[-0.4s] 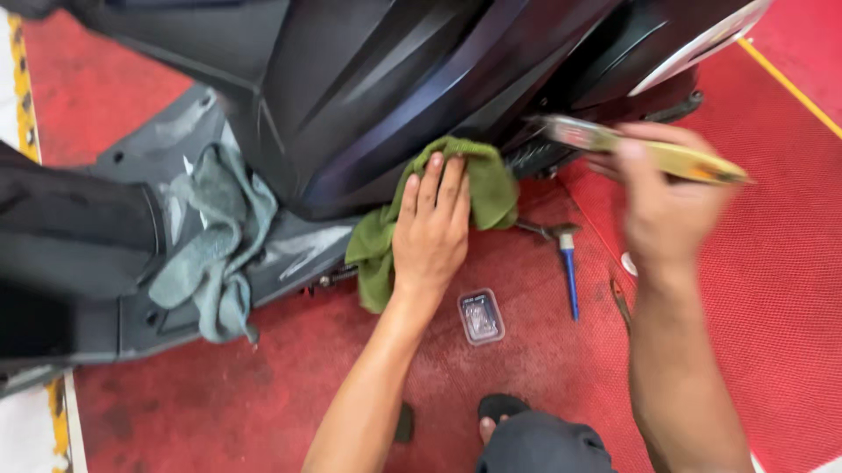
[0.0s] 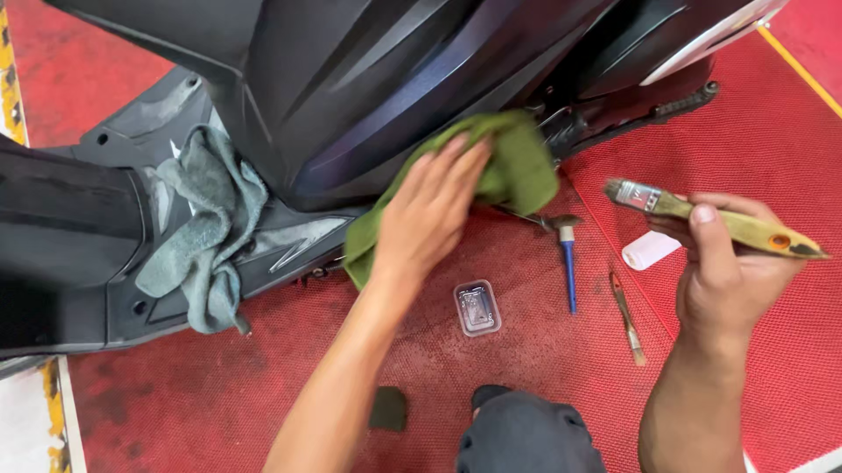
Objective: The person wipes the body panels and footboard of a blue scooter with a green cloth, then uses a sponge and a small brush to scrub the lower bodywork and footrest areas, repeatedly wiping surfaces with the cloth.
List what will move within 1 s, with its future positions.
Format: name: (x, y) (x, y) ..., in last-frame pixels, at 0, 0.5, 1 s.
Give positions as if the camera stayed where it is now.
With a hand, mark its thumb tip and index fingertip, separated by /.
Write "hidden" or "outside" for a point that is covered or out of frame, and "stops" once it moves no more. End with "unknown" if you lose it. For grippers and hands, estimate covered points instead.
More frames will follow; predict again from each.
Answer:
green cloth: (463, 181) (317, 286) (255, 383)
yellow-handled paintbrush: (710, 221) (617, 194) (584, 115)
left hand: (454, 193)/(473, 150) (314, 287)/(283, 272) (201, 403)/(193, 372)
right hand: (705, 212)/(706, 204) (582, 176)/(583, 171) (554, 133)/(554, 134)

